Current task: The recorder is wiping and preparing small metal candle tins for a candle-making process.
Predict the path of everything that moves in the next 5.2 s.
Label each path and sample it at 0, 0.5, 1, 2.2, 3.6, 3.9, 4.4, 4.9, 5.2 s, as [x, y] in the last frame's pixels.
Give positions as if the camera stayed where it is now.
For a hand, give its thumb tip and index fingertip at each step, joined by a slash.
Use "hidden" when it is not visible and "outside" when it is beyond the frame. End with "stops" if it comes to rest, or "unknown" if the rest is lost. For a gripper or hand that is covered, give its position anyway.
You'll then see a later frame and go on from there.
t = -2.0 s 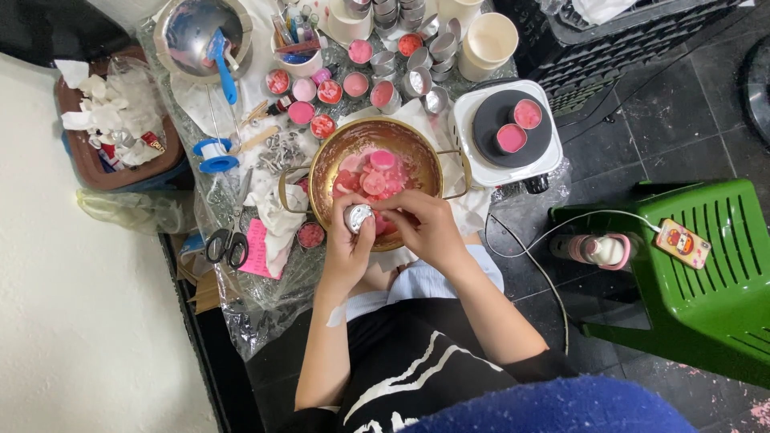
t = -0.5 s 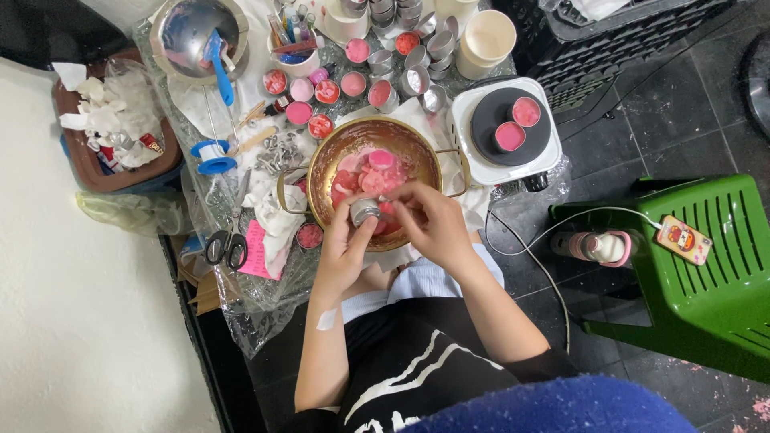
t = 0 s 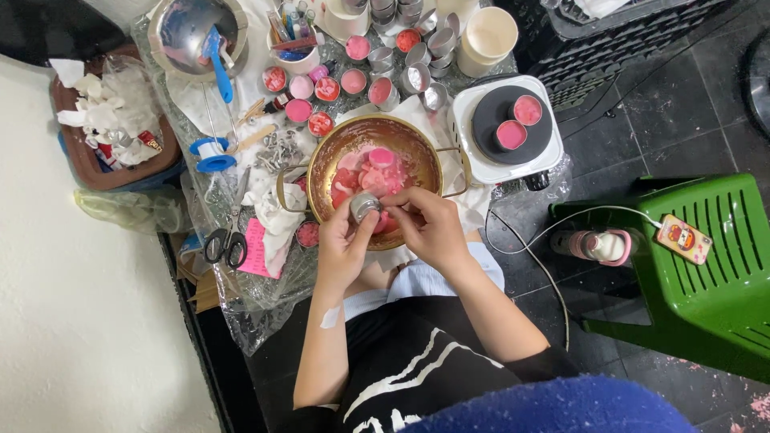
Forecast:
small metal candle tin with pink wax: [366, 208] [366, 217] [357, 215] [366, 217] [363, 215] [358, 217] [361, 219] [362, 214] [348, 204]
left hand: [374, 215]/[374, 197] [377, 224]/[377, 212] [367, 222]/[363, 205] [375, 225]/[357, 212] [344, 213]/[359, 190] [340, 212]/[361, 197] [346, 213]/[365, 197] [352, 210]/[366, 198] [347, 207]/[350, 181]
right hand: [393, 210]/[390, 202] [385, 216]/[384, 208] [394, 198]/[405, 196] [386, 221]/[382, 204] [384, 213]/[378, 202] [377, 217]/[370, 207] [381, 218]/[375, 208] [387, 228]/[372, 220] [389, 212]/[398, 206]

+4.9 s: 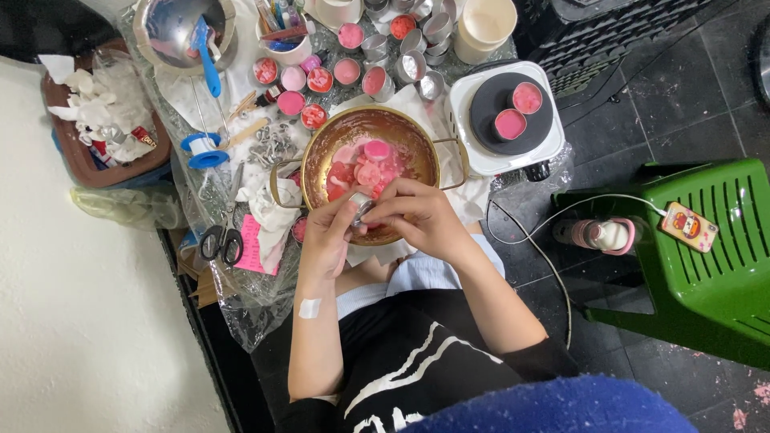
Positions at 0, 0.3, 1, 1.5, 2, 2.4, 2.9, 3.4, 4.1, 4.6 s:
small metal candle tin with pink wax: [360, 208] [346, 197] [357, 204] [360, 202] [366, 203] [365, 206] [363, 203] [356, 200] [359, 206] [361, 209]
left hand: [350, 204]/[365, 191] [344, 200]/[348, 174] [369, 225]/[349, 183] [359, 220]/[353, 193] [362, 217]/[360, 202] [360, 222]/[361, 208] [361, 217]/[353, 198] [366, 217]/[336, 186] [371, 219]/[346, 189] [374, 217]/[351, 195]
right hand: [385, 223]/[370, 214] [387, 206]/[397, 200] [395, 196]/[386, 180] [383, 214]/[384, 203] [379, 221]/[379, 213] [385, 219]/[382, 209] [392, 193]/[397, 184] [391, 206]/[386, 192] [386, 219]/[383, 209] [387, 214]/[382, 209]

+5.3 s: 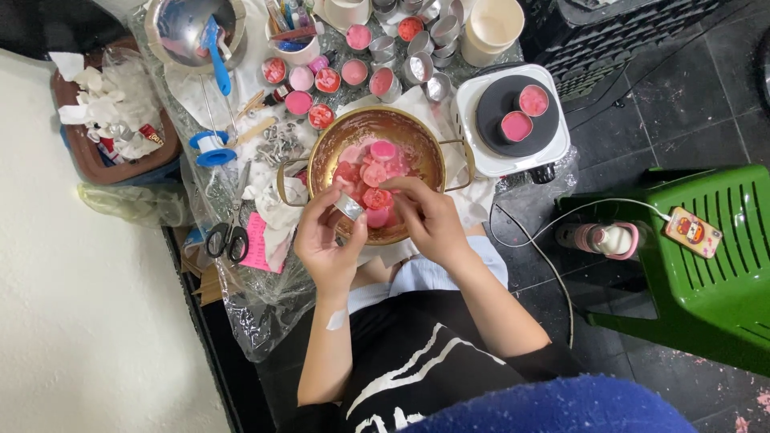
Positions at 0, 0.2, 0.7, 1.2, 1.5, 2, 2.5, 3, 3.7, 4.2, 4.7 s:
small metal candle tin with pink wax: [349, 207] [347, 206] [359, 205] [366, 207] [351, 207] [344, 204] [343, 205] [354, 202] [352, 200] [352, 205] [342, 207]
left hand: [364, 217]/[336, 191] [361, 217]/[336, 189] [370, 219]/[347, 189] [377, 222]/[355, 190] [332, 212]/[347, 183] [320, 212]/[348, 186] [315, 205]/[348, 184] [339, 208]/[354, 182] [354, 215]/[344, 181] [357, 219]/[341, 184] [335, 221]/[338, 180]
right hand: [398, 200]/[388, 184] [394, 200]/[386, 176] [387, 214]/[385, 207] [397, 197]/[392, 187] [391, 188]/[394, 176] [392, 199]/[385, 187] [388, 212]/[374, 198] [379, 218]/[378, 207] [380, 214]/[376, 209] [381, 208]/[379, 201] [388, 188]/[395, 182]

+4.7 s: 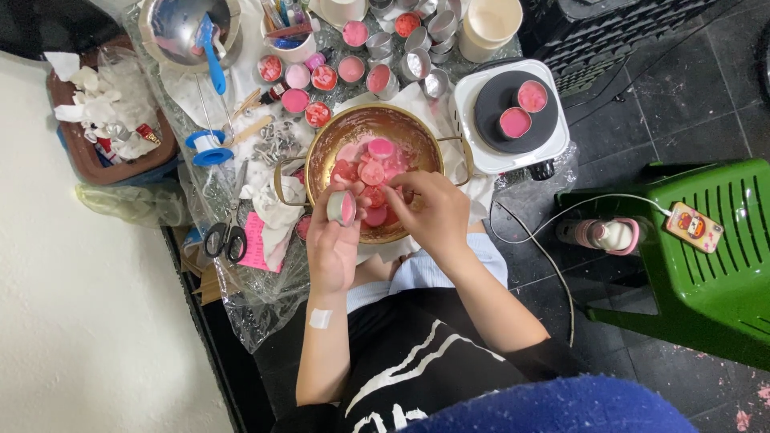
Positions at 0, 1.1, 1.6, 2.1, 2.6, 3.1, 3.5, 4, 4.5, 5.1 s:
small metal candle tin with pink wax: [342, 208] [369, 215] [364, 211] [363, 211] [365, 212] [378, 221] [378, 218] [370, 215] [358, 212] [364, 219]
left hand: [334, 222]/[338, 181] [382, 224]/[361, 196] [373, 222]/[351, 198] [376, 224]/[354, 194] [376, 221]/[354, 194] [390, 232]/[368, 202] [383, 231]/[369, 201] [382, 230]/[360, 195] [351, 222]/[353, 187] [355, 225]/[363, 198]
right hand: [387, 188]/[395, 183] [382, 224]/[385, 219] [391, 207]/[395, 202] [389, 210]/[394, 200] [387, 218]/[387, 204] [392, 209]/[386, 208] [387, 221]/[389, 206] [396, 207]/[393, 197] [397, 207]/[387, 193] [390, 214]/[384, 203]

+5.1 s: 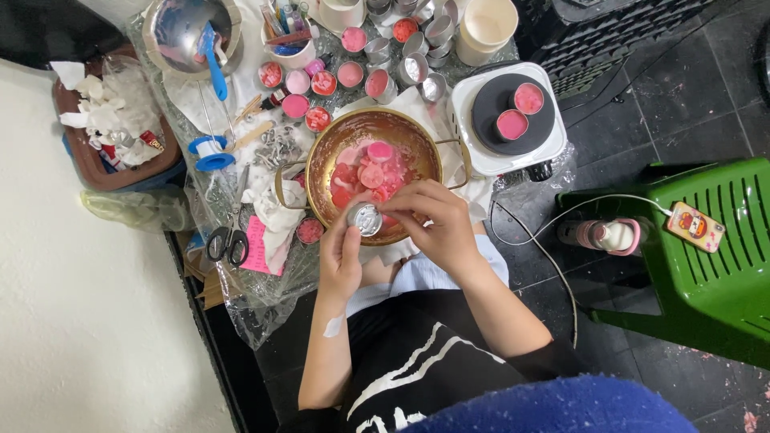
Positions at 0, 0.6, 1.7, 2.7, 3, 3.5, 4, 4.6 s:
left hand: [355, 225]/[363, 198] [359, 225]/[372, 204] [377, 227]/[353, 201] [356, 228]/[337, 212] [362, 227]/[347, 190] [375, 230]/[356, 196] [376, 230]/[342, 211] [374, 230]/[356, 196]
right hand: [391, 214]/[384, 203] [395, 208]/[389, 197] [390, 222]/[386, 214] [383, 217]/[372, 195] [379, 223]/[374, 193] [382, 224]/[382, 207] [394, 219]/[387, 209] [390, 231]/[381, 220]

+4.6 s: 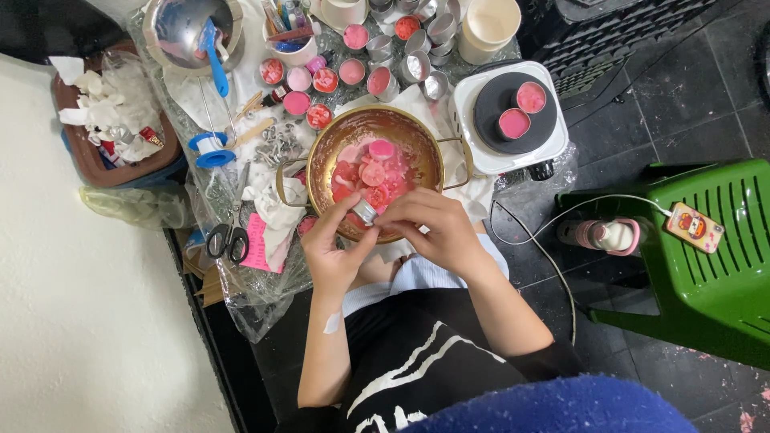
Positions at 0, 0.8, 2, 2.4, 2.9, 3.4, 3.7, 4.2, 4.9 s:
left hand: [375, 229]/[356, 195] [370, 223]/[365, 198] [370, 226]/[328, 190] [371, 225]/[326, 189] [373, 222]/[345, 194] [371, 219]/[339, 204] [375, 223]/[350, 208] [375, 218]/[347, 202] [365, 224]/[340, 218]
right hand: [390, 229]/[382, 219] [393, 220]/[384, 211] [390, 217]/[383, 207] [396, 206]/[389, 196] [390, 224]/[385, 214] [384, 217]/[381, 207] [385, 217]/[381, 207] [396, 201]/[393, 192] [392, 206]/[386, 188]

